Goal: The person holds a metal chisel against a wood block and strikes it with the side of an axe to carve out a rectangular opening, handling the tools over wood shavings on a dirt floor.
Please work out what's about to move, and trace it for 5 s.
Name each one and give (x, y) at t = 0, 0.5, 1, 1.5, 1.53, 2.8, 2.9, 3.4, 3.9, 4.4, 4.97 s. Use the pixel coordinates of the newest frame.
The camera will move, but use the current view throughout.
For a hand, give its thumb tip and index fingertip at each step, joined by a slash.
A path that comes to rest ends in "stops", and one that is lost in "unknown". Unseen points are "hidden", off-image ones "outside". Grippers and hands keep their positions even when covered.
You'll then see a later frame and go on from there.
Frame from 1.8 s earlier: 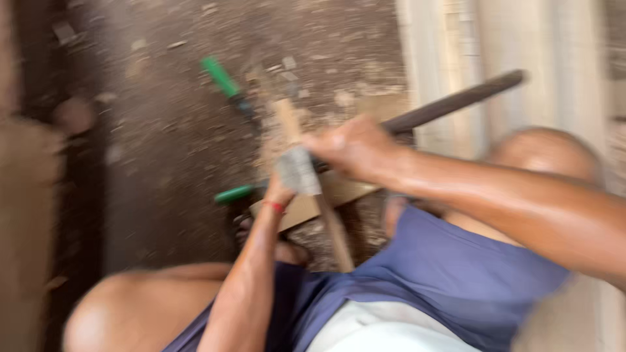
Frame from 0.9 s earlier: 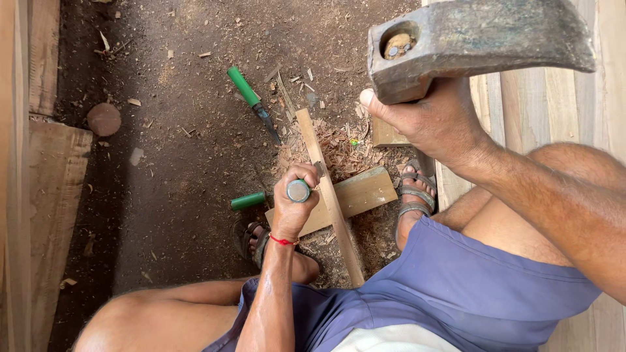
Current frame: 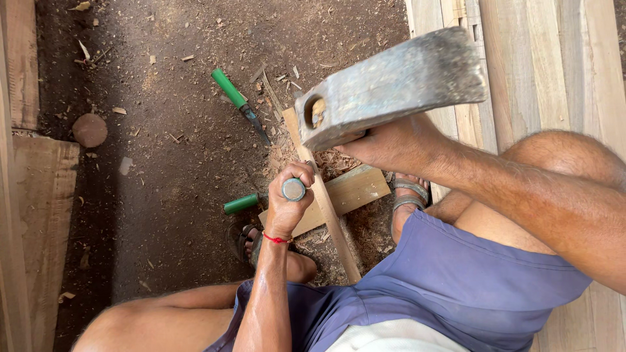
steel axe (adze) with dark wooden handle: (391, 90) (320, 175) (309, 190) (321, 181) (330, 177) (372, 130) (363, 136) (344, 153) (330, 174) (317, 180) (327, 186)
green-handled chisel with metal cap: (293, 190) (296, 180) (298, 171) (299, 162) (304, 160) (284, 172) (286, 171) (281, 173) (282, 173) (292, 165) (280, 162)
left hand: (312, 194)/(306, 186) (320, 182)/(312, 170) (326, 175)/(315, 165) (324, 162)/(317, 157) (323, 162)/(316, 157) (306, 180)/(297, 169) (307, 178)/(298, 167) (311, 176)/(298, 165) (317, 170)/(306, 158) (320, 167)/(310, 159) (319, 165)/(312, 159)
right hand: (336, 144)/(336, 124) (313, 181)/(323, 158) (326, 160)/(325, 157) (345, 158)/(341, 153) (340, 161)/(343, 151) (314, 149)/(312, 121) (312, 154)/(306, 128) (315, 167)/(308, 146) (312, 183)/(313, 153) (315, 175)/(323, 152) (314, 185)/(319, 159)

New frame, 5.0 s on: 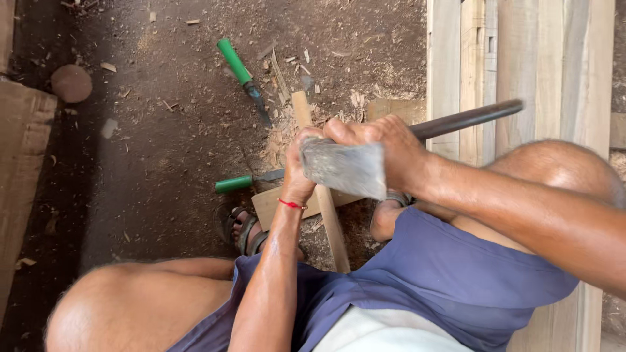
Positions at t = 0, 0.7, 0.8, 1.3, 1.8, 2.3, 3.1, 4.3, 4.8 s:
steel axe (adze) with dark wooden handle: (346, 167) (347, 137) (380, 104) (409, 89) (385, 117) (372, 132) (321, 143) (332, 130) (346, 117)
green-handled chisel with metal cap: (293, 142) (277, 136) (258, 135) (282, 150) (295, 151) (299, 154) (298, 148) (297, 150) (294, 152)
left hand: (330, 150)/(324, 143) (303, 144)/(291, 133) (288, 136)/(268, 126) (306, 163)/(297, 151) (317, 161)/(309, 150) (331, 157)/(320, 147) (328, 147)/(324, 138) (319, 159)/(314, 143) (316, 164)/(309, 151)
right hand: (333, 165)/(343, 139) (340, 139)/(332, 122) (341, 132)/(333, 114) (349, 139)/(356, 123) (341, 149)/(343, 125) (336, 150)/(340, 125) (335, 146)/(334, 136) (340, 144)/(342, 132) (342, 143)/(341, 131)

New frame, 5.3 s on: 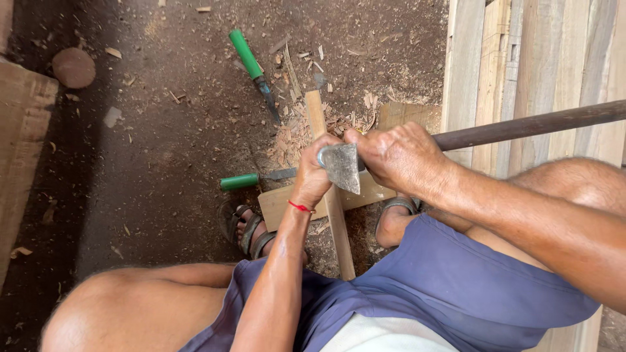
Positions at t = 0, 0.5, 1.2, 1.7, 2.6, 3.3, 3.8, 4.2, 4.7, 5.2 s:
steel axe (adze) with dark wooden handle: (341, 165) (338, 167) (408, 99) (441, 80) (382, 156) (334, 175) (481, 152) (603, 18) (554, 38) (492, 99)
green-handled chisel with metal cap: (322, 156) (316, 157) (289, 140) (299, 146) (322, 154) (318, 158) (311, 135) (303, 106) (340, 135) (338, 144)
left hand: (353, 159)/(347, 152) (348, 158)/(343, 152) (320, 148)/(305, 136) (322, 159)/(315, 145) (349, 164)/(343, 146) (351, 163)/(343, 156) (350, 145)/(330, 132) (344, 128)/(318, 83) (352, 155)/(354, 137) (345, 165)/(352, 142)
right hand: (364, 151)/(354, 135) (365, 160)/(357, 138) (372, 137)/(368, 107) (383, 132)/(390, 113) (362, 155)/(356, 142) (368, 156)/(352, 142) (416, 145)/(426, 92) (504, 54)/(535, 22) (466, 82)/(486, 51) (388, 126)/(390, 105)

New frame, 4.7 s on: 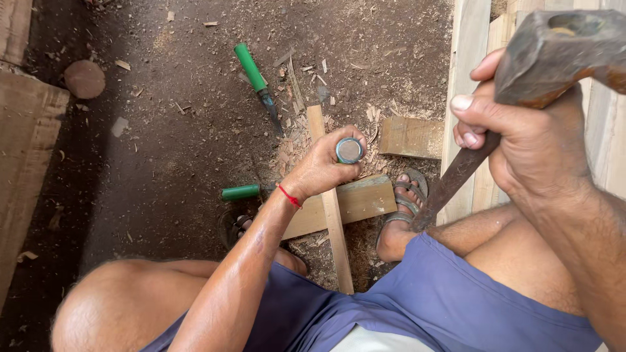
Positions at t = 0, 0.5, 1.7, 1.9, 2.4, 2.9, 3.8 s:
steel axe (adze) with dark wooden handle: (543, 68) (490, 121) (453, 121) (446, 131) (385, 170) (445, 109) (384, 156)
green-handled chisel with metal cap: (349, 151) (347, 158) (345, 163) (343, 166) (332, 163) (345, 151) (341, 159)
left hand: (360, 170)/(363, 152) (353, 179)/(361, 157) (354, 181)/(358, 163) (352, 184)/(359, 163) (350, 187)/(356, 163) (359, 171)/(356, 157) (355, 179)/(360, 161)
right hand: (466, 105)/(483, 78) (395, 143)/(396, 123) (388, 153)/(396, 138) (381, 155)/(379, 135) (371, 160)/(367, 164) (390, 133)/(396, 117) (378, 163)/(374, 152)

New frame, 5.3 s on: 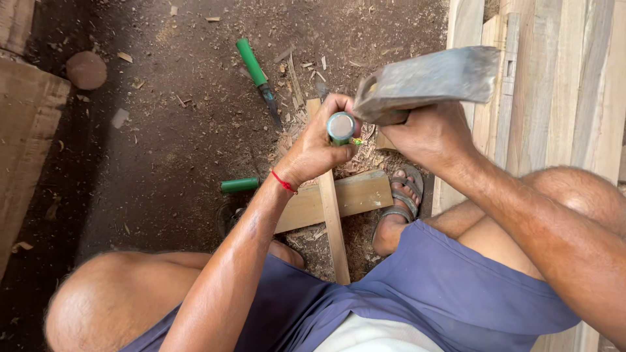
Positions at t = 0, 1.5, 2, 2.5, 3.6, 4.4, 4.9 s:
steel axe (adze) with dark wooden handle: (426, 83) (370, 161) (379, 146) (456, 108) (419, 121) (364, 154) (375, 124)
green-handled chisel with metal cap: (340, 129) (329, 156) (332, 152) (331, 118) (327, 146) (331, 151) (332, 151)
left hand: (356, 153)/(356, 122) (337, 174)/(343, 154) (345, 172)/(350, 154) (335, 144)/(336, 110) (350, 157)/(343, 143) (356, 166)/(351, 146) (343, 167)/(347, 141)
right hand: (376, 119)/(383, 95) (370, 150)/(354, 139) (365, 144)/(361, 142) (369, 128)/(382, 102) (364, 143)/(366, 128) (362, 151)/(364, 136) (375, 138)/(376, 131)

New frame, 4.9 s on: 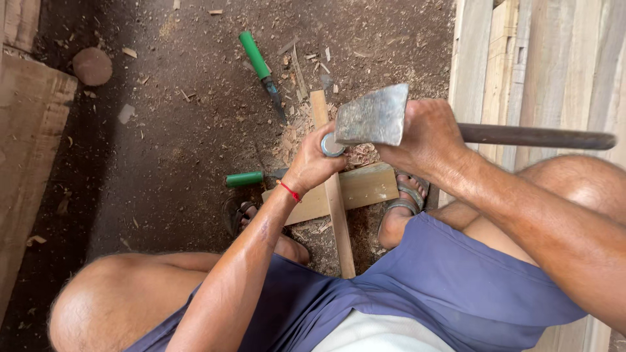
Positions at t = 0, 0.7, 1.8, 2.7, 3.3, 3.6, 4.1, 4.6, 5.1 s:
steel axe (adze) with dark wooden handle: (374, 117) (418, 112) (401, 124) (357, 164) (452, 137) (474, 98) (485, 93) (480, 92) (460, 82)
green-handled chisel with metal cap: (333, 145) (296, 124) (318, 149) (331, 148) (281, 126) (174, 95) (235, 113) (248, 128) (245, 150)
left hand: (343, 161)/(348, 134) (326, 132)/(308, 114) (334, 162)/(331, 148) (357, 155)/(350, 143) (322, 129)/(299, 119) (223, 87)/(190, 80) (244, 100)/(221, 91) (253, 96)/(238, 97) (215, 143)/(209, 159)
right hand: (375, 132)/(376, 124) (368, 134)/(359, 111) (363, 138)/(358, 124) (361, 155)/(355, 139) (371, 136)/(380, 114) (407, 104)/(421, 93) (423, 100)/(431, 90) (426, 103)/(429, 107) (407, 104)/(412, 105)

